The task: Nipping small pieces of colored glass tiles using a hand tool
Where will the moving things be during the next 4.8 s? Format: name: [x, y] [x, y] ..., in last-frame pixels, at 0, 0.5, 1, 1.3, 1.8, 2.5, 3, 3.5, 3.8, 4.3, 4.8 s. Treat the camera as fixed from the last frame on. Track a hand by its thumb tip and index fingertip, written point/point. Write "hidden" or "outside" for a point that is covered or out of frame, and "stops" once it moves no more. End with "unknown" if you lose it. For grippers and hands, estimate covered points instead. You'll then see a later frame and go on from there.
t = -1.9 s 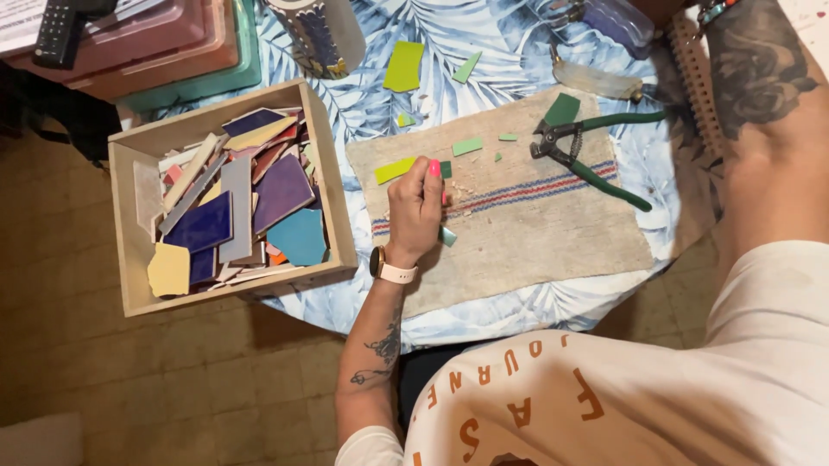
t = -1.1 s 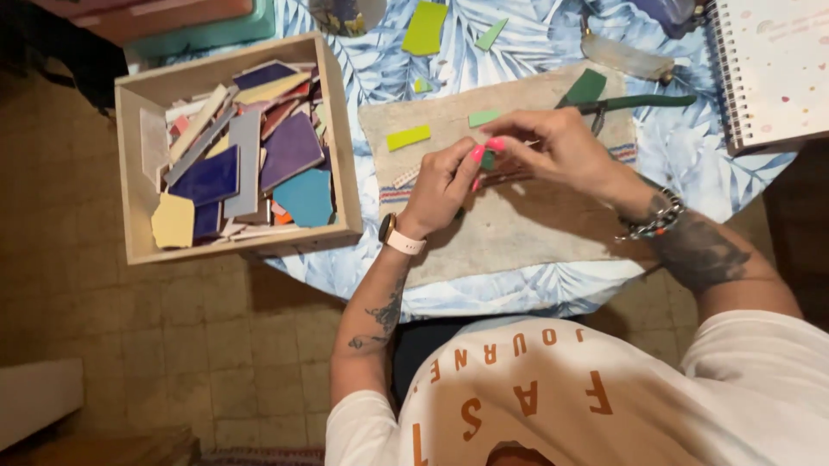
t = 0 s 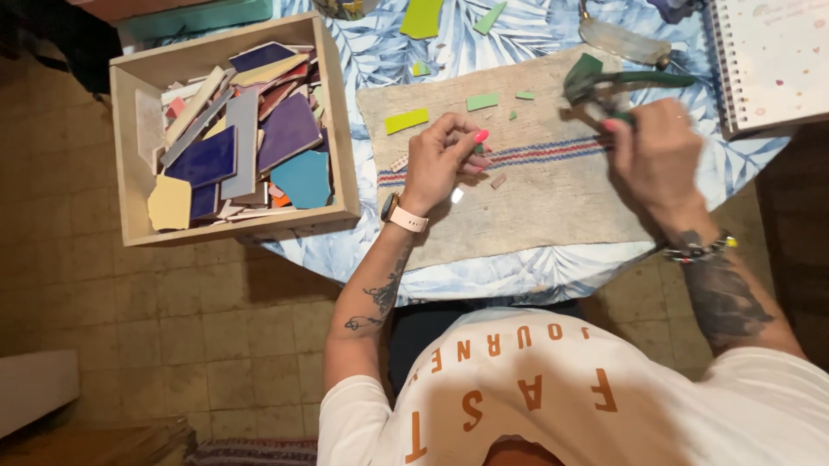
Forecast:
green-handled tile nippers: [614, 96] [627, 94] [599, 136] [539, 110] [503, 112] [515, 88] [505, 114] [505, 121] stops
small dark green tile piece: [478, 149] [473, 129] [483, 129] [489, 129] [477, 113] [458, 88] [459, 110] [464, 119] stops
left hand: [484, 134]/[480, 137] [462, 117]/[479, 117] [477, 129]/[482, 103] [484, 134]/[473, 115] [470, 115]/[486, 126] [451, 77]/[454, 100] [451, 98]/[454, 121] [458, 109]/[458, 124] [457, 109]/[460, 126] [454, 111]/[461, 128] [455, 116]/[460, 131]
right hand: [612, 116]/[636, 119] [667, 107]/[671, 120] [589, 161]/[590, 127] [517, 143]/[528, 122] [488, 124]/[495, 100] [531, 109]/[525, 84] [536, 130]/[519, 100] [530, 137]/[519, 109] [529, 138]/[521, 115] [527, 134]/[527, 119] [528, 136]/[532, 122]

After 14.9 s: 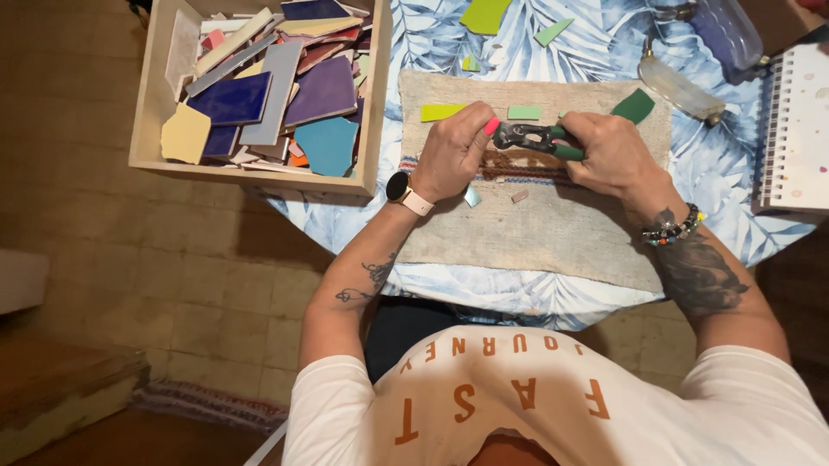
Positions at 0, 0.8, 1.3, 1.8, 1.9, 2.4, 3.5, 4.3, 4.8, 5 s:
right hand: [561, 154]/[567, 137] [556, 161]/[566, 145] [557, 162]/[552, 128] [556, 163]/[559, 141] [556, 161]/[562, 142] [556, 159]/[556, 134] [557, 157]/[553, 127] [555, 158]/[560, 139] [556, 159]/[563, 139] [557, 158]/[556, 128]

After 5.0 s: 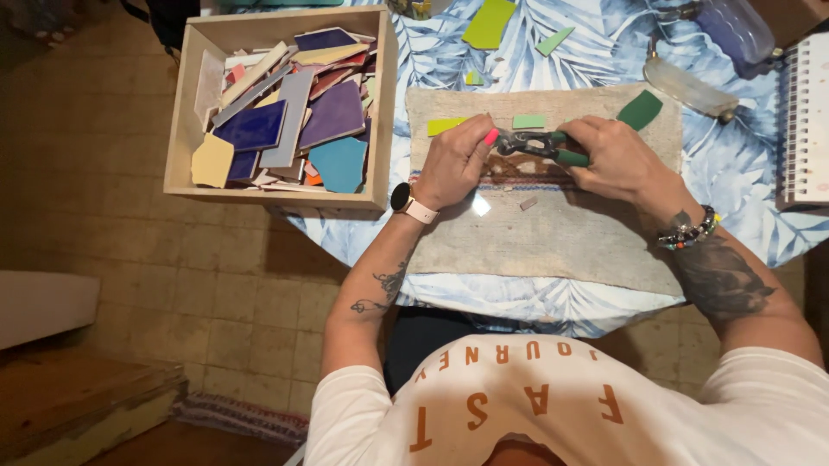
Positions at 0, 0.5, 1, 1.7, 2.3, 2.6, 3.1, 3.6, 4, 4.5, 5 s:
green-handled tile nippers: [543, 146] [542, 147] [544, 146] [545, 147] [545, 147] [547, 146] [543, 139] [539, 143] [539, 143] [538, 144] [541, 171]
small dark green tile piece: hidden hidden hidden hidden hidden hidden [478, 128] [478, 112] [482, 114] [457, 101] [461, 97]
left hand: [493, 133]/[494, 148] [496, 137]/[492, 150] [495, 139]/[494, 148] [494, 138]/[494, 150] [492, 140]/[496, 148] [492, 137]/[495, 147] [475, 112]/[477, 135] [470, 107]/[475, 91] [470, 107]/[470, 96] [444, 91]/[464, 82] [443, 94]/[466, 78]
right hand: [565, 167]/[562, 138] [569, 170]/[560, 137] [568, 165]/[558, 133] [566, 165]/[557, 136] [569, 168]/[560, 143] [567, 164]/[560, 140] [566, 159]/[558, 128] [564, 163]/[556, 129] [560, 163]/[556, 129] [559, 164]/[556, 129] [558, 191]/[550, 136]

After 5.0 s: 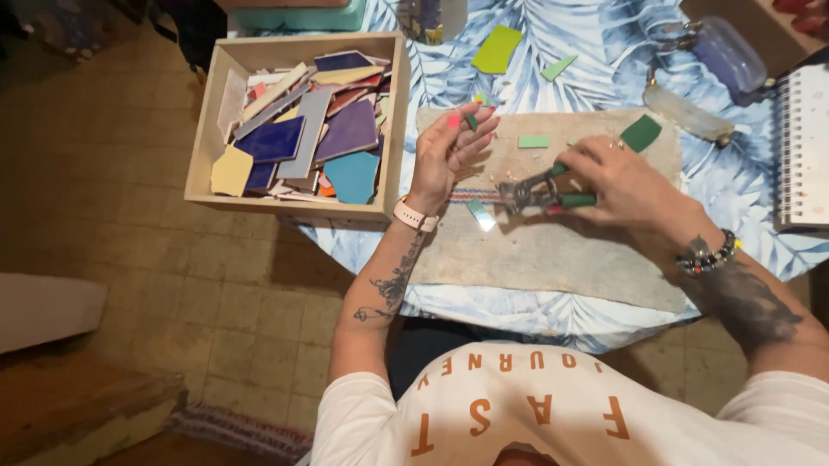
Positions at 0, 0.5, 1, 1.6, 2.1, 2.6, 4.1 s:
green-handled tile nippers: [547, 192] [564, 223] stops
small dark green tile piece: [471, 122] [486, 136] [496, 125] [493, 92] [498, 96] [490, 97] [488, 109]
left hand: [455, 119]/[477, 104] [482, 139]/[492, 120] [490, 140]/[498, 130] [455, 124]/[443, 91] [450, 116]/[439, 87] [450, 115]/[445, 92] [464, 255]/[469, 221]
right hand: [563, 211]/[556, 158] [555, 253]/[550, 191] [505, 132]/[498, 131] [499, 91]/[494, 89] [504, 103]/[503, 87] [498, 102]/[498, 90] [575, 249]/[594, 227]

